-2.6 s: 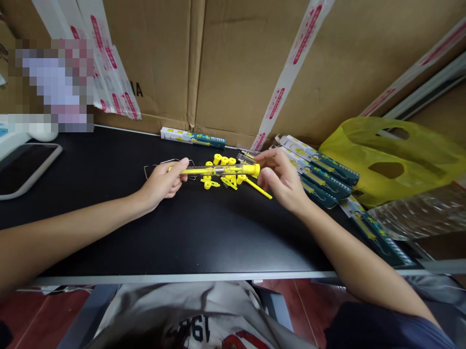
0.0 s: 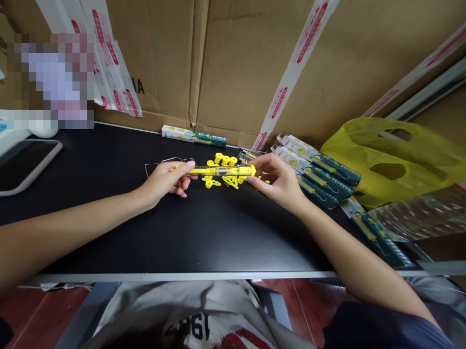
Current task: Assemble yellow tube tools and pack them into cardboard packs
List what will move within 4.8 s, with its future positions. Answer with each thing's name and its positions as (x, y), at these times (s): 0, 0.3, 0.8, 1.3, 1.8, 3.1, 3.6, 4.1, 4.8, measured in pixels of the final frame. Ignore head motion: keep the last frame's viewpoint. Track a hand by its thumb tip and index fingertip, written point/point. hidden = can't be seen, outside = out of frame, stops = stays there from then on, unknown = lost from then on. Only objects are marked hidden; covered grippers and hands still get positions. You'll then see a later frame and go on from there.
right hand: (246, 180)/(249, 167) (247, 180)/(250, 167) (246, 181)/(248, 167) (241, 179)/(237, 175) (229, 177)/(231, 174) (256, 178)/(259, 176) (256, 177)/(255, 180) (256, 176)/(257, 185) (257, 176)/(256, 180)

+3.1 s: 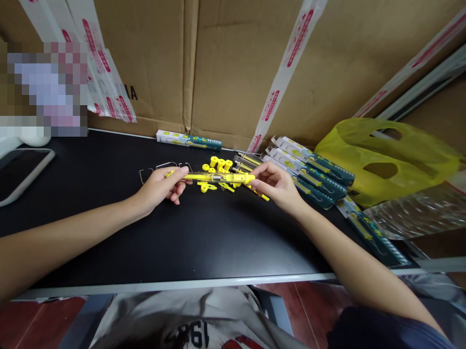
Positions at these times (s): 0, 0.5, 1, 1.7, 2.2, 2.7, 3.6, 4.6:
small yellow end cap: (251, 178) (251, 180) (250, 181) (251, 182) (251, 183) (251, 184) (252, 184) (253, 188)
left hand: (190, 168)/(190, 183) (191, 169)/(190, 184) (192, 169)/(192, 185) (191, 170)/(191, 185) (191, 170)/(191, 186) (192, 170)/(192, 185) (192, 170)/(192, 186) (196, 175)/(185, 181)
right hand: (250, 182)/(253, 180) (250, 181)/(250, 183) (250, 180)/(252, 189) (251, 180)/(251, 183) (249, 183)/(251, 186) (250, 179)/(252, 193) (245, 194)/(249, 181) (242, 196)/(247, 185)

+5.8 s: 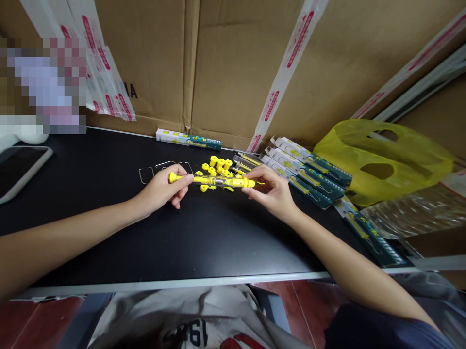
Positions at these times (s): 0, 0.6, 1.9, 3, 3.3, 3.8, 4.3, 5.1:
right hand: (243, 191)/(244, 180) (243, 190)/(243, 180) (243, 193)/(246, 183) (244, 195)/(249, 185) stops

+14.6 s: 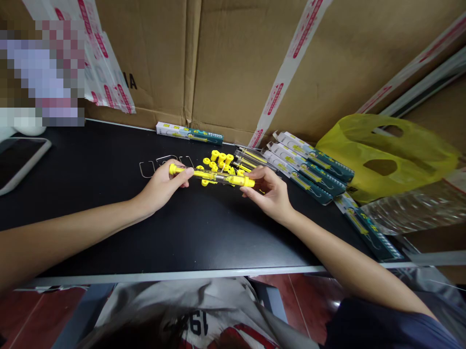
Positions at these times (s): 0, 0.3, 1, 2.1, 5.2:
yellow and clear tube tool: (212, 176) (212, 177) (213, 177) (174, 181) (163, 172)
small yellow end cap: (251, 183) (252, 183) (253, 183) (203, 145) (181, 130)
left hand: (197, 170)/(188, 174) (196, 170)/(188, 174) (197, 171)/(189, 175) (191, 165)/(197, 156) (174, 144)/(176, 147)
right hand: (242, 191)/(248, 182) (242, 191)/(250, 181) (243, 189)/(252, 181) (209, 142)/(206, 146) (177, 147)/(178, 147)

